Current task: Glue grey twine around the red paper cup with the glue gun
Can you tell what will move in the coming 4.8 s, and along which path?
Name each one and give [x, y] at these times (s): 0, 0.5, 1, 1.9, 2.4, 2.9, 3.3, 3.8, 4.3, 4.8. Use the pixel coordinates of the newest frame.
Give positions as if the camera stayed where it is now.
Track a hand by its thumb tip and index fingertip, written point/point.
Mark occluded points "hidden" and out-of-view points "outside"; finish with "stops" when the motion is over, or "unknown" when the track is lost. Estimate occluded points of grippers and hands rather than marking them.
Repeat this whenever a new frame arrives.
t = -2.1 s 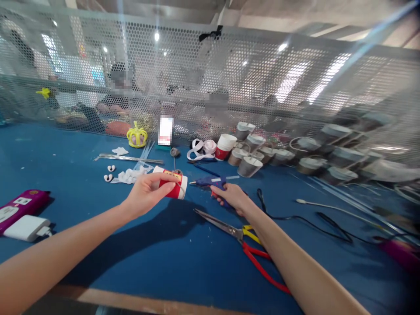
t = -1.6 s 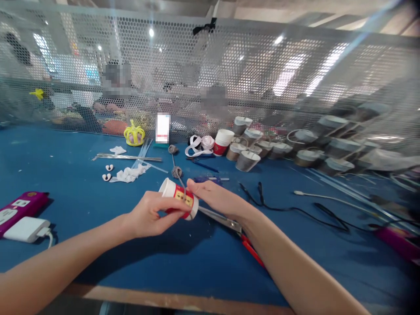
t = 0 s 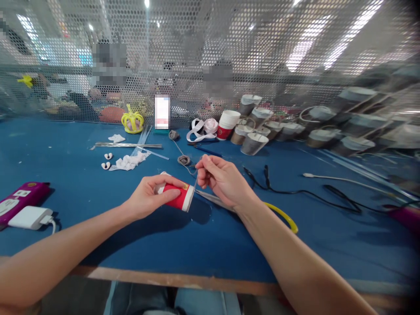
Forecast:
red paper cup: [177, 194] [176, 193] [176, 193] [175, 192] [175, 194] [174, 194] [175, 192] [175, 192] [173, 185] [174, 182]
left hand: [181, 191]/[184, 188] [179, 191]/[183, 189] [180, 192]/[183, 188] [179, 189]/[182, 185] [179, 183]/[177, 180] [179, 184]/[179, 183] [181, 192]/[183, 189] [181, 197]/[185, 194] [177, 196]/[181, 191] [178, 192]/[184, 189]
right hand: [202, 155]/[199, 167] [196, 159]/[195, 172] [199, 157]/[197, 170] [191, 162]/[191, 175] [189, 163]/[190, 175] [188, 164]/[189, 176] [189, 164]/[190, 177] [189, 164]/[189, 177] [193, 160]/[193, 168] [187, 173]/[194, 186]

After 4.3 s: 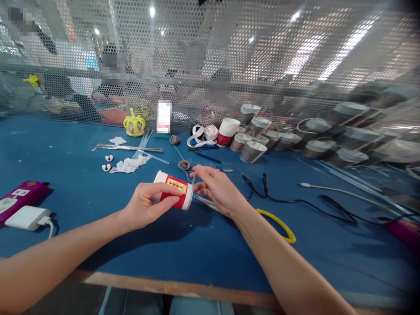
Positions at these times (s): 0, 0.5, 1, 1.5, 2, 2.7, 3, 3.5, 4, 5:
red paper cup: [174, 190] [175, 187] [179, 182] [177, 187] [181, 202] [176, 191] [177, 187] [172, 182] [170, 177] [170, 178]
blue glue gun: [219, 173] [219, 173] [219, 173] [219, 173] [216, 174] [213, 174] [215, 164] [221, 176] [223, 183] [223, 180]
grey twine: [186, 171] [187, 169] [187, 166] [186, 168] [180, 177] [182, 168] stops
left hand: [177, 200]/[182, 196] [178, 197]/[184, 194] [186, 177]/[188, 173] [181, 178]/[180, 177] [191, 191]/[187, 191] [181, 175]/[177, 179] [178, 177]/[178, 177] [174, 170]/[173, 172] [169, 166]/[169, 168] [169, 166]/[169, 168]
right hand: [194, 165]/[193, 173] [187, 178]/[194, 191] [193, 173]/[199, 182] [195, 190]/[193, 195] [183, 176]/[172, 177] [221, 183]/[227, 183] [220, 174]/[219, 170] [206, 186]/[210, 194] [208, 191]/[221, 204] [208, 190]/[219, 204]

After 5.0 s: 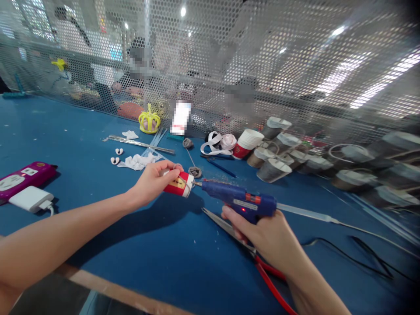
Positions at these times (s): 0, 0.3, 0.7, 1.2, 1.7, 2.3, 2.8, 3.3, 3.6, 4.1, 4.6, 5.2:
blue glue gun: [243, 200] [243, 200] [243, 198] [244, 197] [246, 197] [249, 194] [251, 194] [253, 191] [252, 195] [256, 193] [256, 192] [249, 199]
right hand: [222, 207]/[232, 226] [220, 207]/[226, 225] [222, 204]/[223, 215] [223, 204]/[226, 218] [224, 204]/[227, 218] [227, 201]/[230, 219] [228, 199]/[230, 217] [231, 197]/[231, 216] [229, 202]/[232, 221] [232, 199]/[237, 219] [232, 197]/[236, 218] [225, 205]/[229, 222]

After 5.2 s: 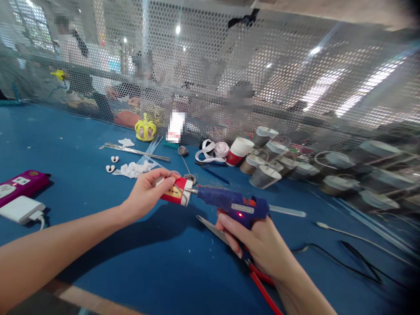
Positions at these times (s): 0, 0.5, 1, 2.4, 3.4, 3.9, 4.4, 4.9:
red paper cup: [176, 190] [177, 193] [178, 192] [177, 190] [178, 190] [178, 192] [181, 198] [181, 202]
blue glue gun: [238, 206] [240, 200] [240, 200] [240, 200] [252, 190] [226, 190] [235, 198] [235, 198]
left hand: [176, 178]/[176, 179] [177, 180]/[178, 181] [177, 180]/[177, 181] [176, 181]/[177, 181] [176, 181]/[177, 179] [175, 181]/[179, 182] [181, 190]/[183, 189] [185, 190]/[185, 189]
right hand: [217, 211]/[221, 229] [218, 206]/[219, 221] [219, 206]/[220, 221] [219, 205]/[218, 224] [234, 195]/[234, 195] [226, 193]/[232, 203] [180, 202]/[185, 202] [200, 190]/[198, 183]

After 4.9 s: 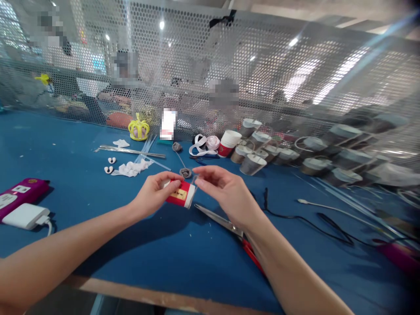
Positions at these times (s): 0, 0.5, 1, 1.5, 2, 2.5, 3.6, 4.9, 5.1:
right hand: [196, 180]/[194, 175] [201, 182]/[198, 179] [200, 183]/[198, 181] [200, 182]/[198, 180] [199, 185]/[198, 183] [200, 187]/[198, 184] [200, 187]/[195, 186] [203, 189]/[194, 188] [204, 190]/[193, 189]

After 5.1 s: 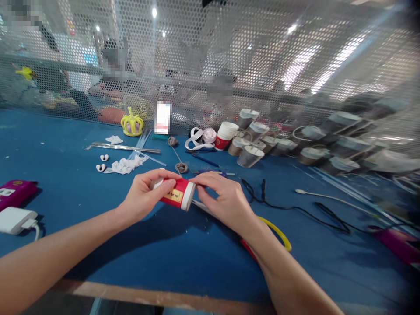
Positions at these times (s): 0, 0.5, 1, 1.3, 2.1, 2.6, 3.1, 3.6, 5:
red paper cup: [178, 192] [176, 190] [177, 182] [176, 181] [176, 182] [174, 183] [163, 198] [167, 195] [169, 191]
left hand: [175, 180]/[179, 180] [179, 180]/[179, 175] [184, 194]/[169, 156] [184, 196]/[169, 158] [184, 194]/[171, 161] [172, 175]/[168, 160] [170, 176]/[177, 176] [175, 183]/[181, 172] [177, 183]/[179, 179]
right hand: [199, 185]/[188, 184] [194, 184]/[185, 182] [191, 181]/[184, 183] [191, 182]/[185, 181] [197, 179]/[190, 178] [199, 181]/[190, 176] [189, 192]/[177, 186] [191, 189]/[180, 184] [191, 185]/[185, 176]

